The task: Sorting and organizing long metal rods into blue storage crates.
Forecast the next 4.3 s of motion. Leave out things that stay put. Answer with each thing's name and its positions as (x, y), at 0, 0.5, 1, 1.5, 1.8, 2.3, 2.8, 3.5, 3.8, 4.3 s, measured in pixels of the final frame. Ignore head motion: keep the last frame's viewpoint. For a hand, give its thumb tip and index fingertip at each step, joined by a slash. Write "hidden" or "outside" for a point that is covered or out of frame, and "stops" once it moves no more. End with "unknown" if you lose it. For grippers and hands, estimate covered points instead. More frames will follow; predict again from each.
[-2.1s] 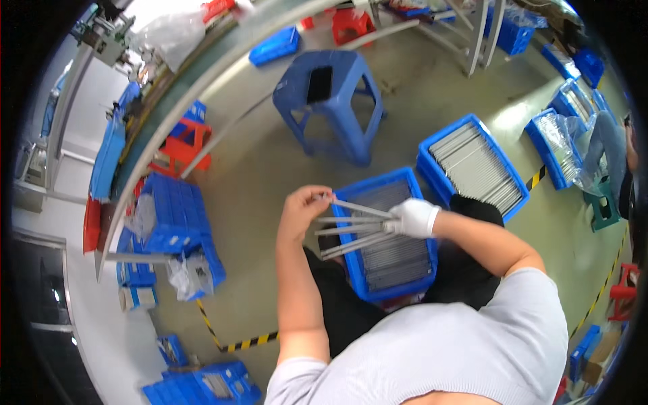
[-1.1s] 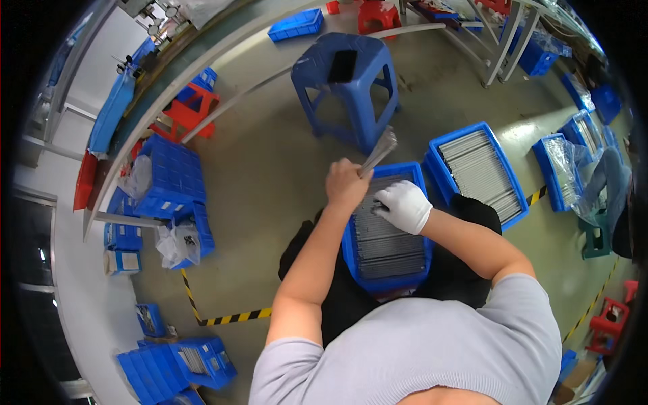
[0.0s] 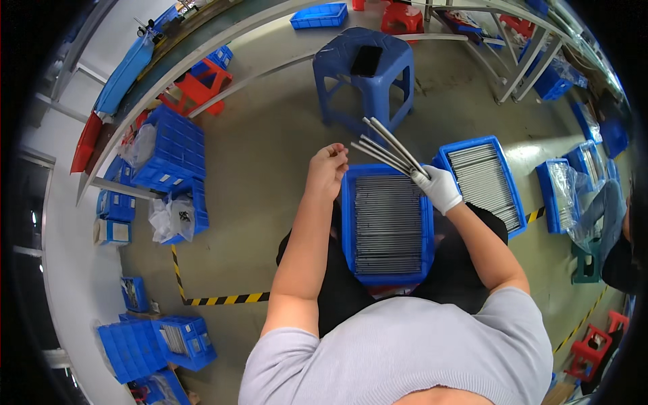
bunch of long metal rods: (397, 154) (393, 153) (398, 156) (394, 163) (392, 159) (391, 164) (391, 163) (386, 171) stops
left hand: (345, 155)/(343, 147) (339, 139)/(348, 147) (352, 150)/(355, 148) (347, 154)/(351, 151) (335, 147)/(336, 146) (351, 157)/(350, 151) (356, 158)/(355, 155) (344, 152)/(347, 156) (348, 158)/(347, 160) (350, 161)/(351, 158)

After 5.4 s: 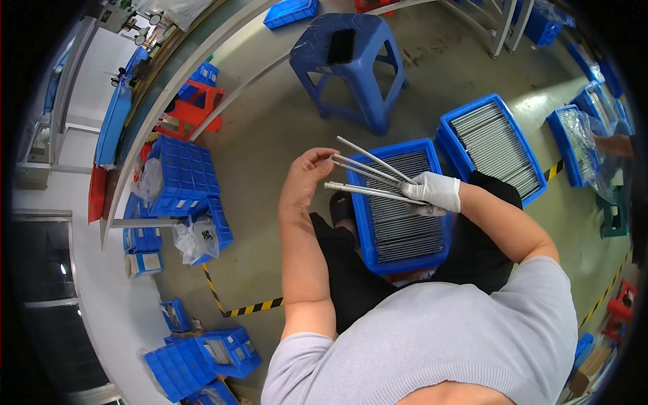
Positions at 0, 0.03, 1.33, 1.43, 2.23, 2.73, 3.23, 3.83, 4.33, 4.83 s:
left hand: (331, 158)/(335, 152) (332, 159)/(336, 152) (330, 164)/(337, 162) (308, 155)/(316, 153) (331, 146)/(342, 142) (331, 151)/(342, 145) (326, 151)/(343, 150) (324, 154)/(340, 150) (339, 162)/(342, 157) (344, 164)/(346, 156)
right hand: (399, 184)/(412, 206) (397, 186)/(412, 205) (396, 201)/(408, 214) (401, 195)/(413, 214) (394, 179)/(406, 198) (395, 177)/(411, 196) (398, 180)/(411, 198) (400, 180)/(416, 199) (404, 183)/(420, 184) (401, 185)/(415, 184)

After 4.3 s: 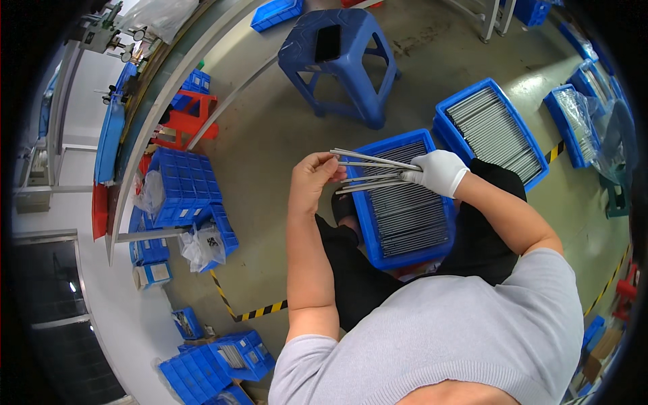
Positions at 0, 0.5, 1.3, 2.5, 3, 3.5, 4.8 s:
bunch of long metal rods: (381, 171) (380, 172) (375, 184) (380, 185) (377, 172) (388, 178) (497, 159)
small metal ring gauge: (336, 161) (338, 162) (325, 159) (335, 161) (292, 155) (345, 131) (353, 136)
left hand: (335, 160)/(338, 154) (340, 161)/(342, 153) (324, 157)/(327, 153) (337, 161)/(339, 153) (285, 152)/(300, 149) (333, 125)/(347, 126) (345, 126)/(356, 130)
right hand: (403, 176)/(419, 176) (400, 179)/(414, 177) (396, 188)/(414, 193) (397, 190)/(415, 193) (396, 185)/(411, 200) (402, 201)/(416, 205) (495, 163)/(494, 160)

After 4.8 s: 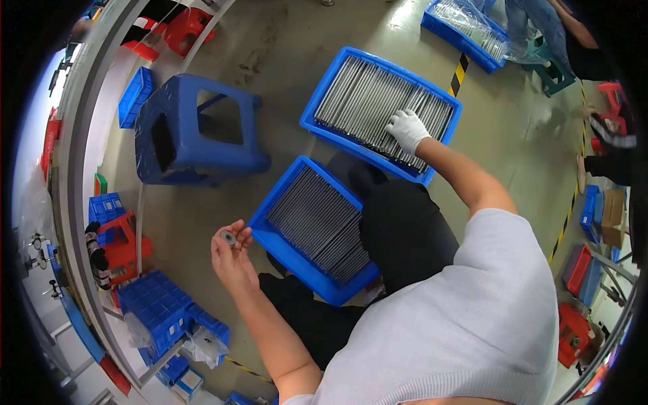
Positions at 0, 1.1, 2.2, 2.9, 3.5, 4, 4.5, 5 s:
small metal ring gauge: (229, 238) (228, 243) (207, 269) (207, 276) (206, 269) (206, 257) (210, 256) (204, 261)
bunch of long metal rods: hidden hidden hidden (354, 235) (344, 229) (335, 175) (318, 196) (302, 217)
left hand: (215, 237)/(228, 228) (215, 242)/(229, 233) (193, 270)/(209, 261) (190, 278)/(207, 268) (190, 269)/(205, 262) (189, 259)/(204, 252) (193, 255)/(208, 251) (188, 262)/(200, 255)
right hand: (397, 133)/(395, 130) (411, 132)/(410, 129) (355, 228)/(352, 224) (350, 229)/(349, 224) (348, 221)/(349, 218) (340, 195)/(342, 189) (348, 180)/(351, 176) (321, 221)/(333, 205)

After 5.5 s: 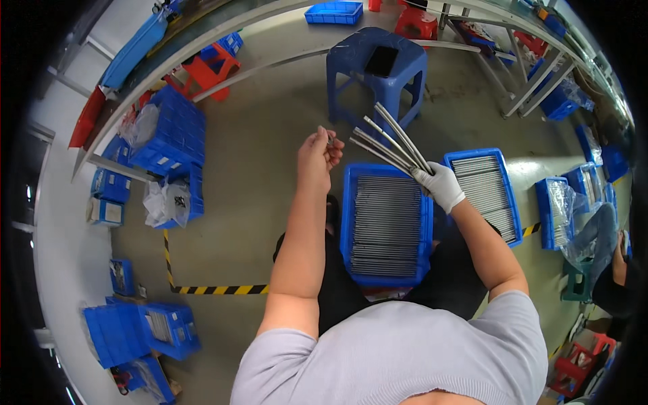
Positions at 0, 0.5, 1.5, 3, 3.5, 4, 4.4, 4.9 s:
small metal ring gauge: (330, 141) (344, 142) (350, 152) (349, 148) (354, 152) (350, 152) (346, 151) (351, 155)
bunch of long metal rods: (395, 145) (396, 146) (395, 149) (399, 154) (396, 153) (397, 159) (391, 165) (390, 166)
left hand: (321, 127)/(333, 134) (338, 132)/(349, 138) (361, 151)/(362, 148) (349, 144)/(352, 142) (361, 151)/(362, 148) (335, 138)/(339, 141) (344, 144)/(348, 147) (359, 157)/(361, 154)
right hand: (411, 170)/(414, 175) (413, 170)/(422, 175) (417, 171)/(429, 171) (420, 175)/(430, 175) (417, 174)/(427, 176) (419, 178)/(426, 182) (415, 182)/(425, 185) (414, 184)/(423, 186)

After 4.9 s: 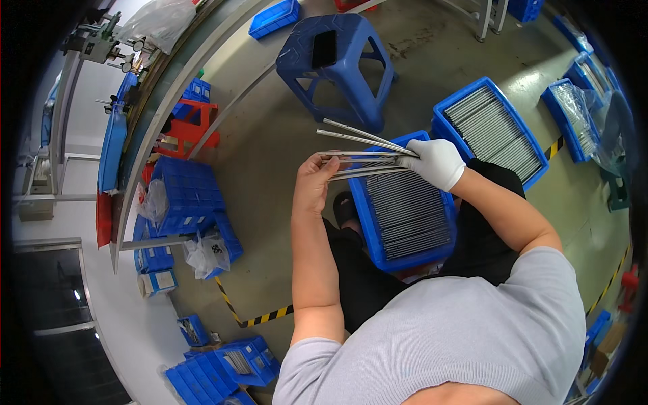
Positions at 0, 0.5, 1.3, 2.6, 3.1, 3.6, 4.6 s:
small metal ring gauge: (329, 160) (321, 157) (324, 157) (329, 160) (321, 161) (313, 162) (287, 163)
bunch of long metal rods: (371, 153) (371, 156) (372, 156) (369, 158) (370, 170) (365, 182) (368, 185)
left hand: (337, 158)/(339, 153) (314, 150)/(321, 148) (323, 154)/(325, 148) (334, 159)/(333, 153) (296, 156)/(304, 154) (313, 157)/(320, 155) (293, 163)/(299, 156)
right hand: (401, 161)/(413, 158) (401, 159)/(414, 160) (401, 162)/(414, 162) (397, 166)/(412, 166) (394, 171)/(405, 176) (391, 181)/(401, 195) (394, 183)/(405, 202)

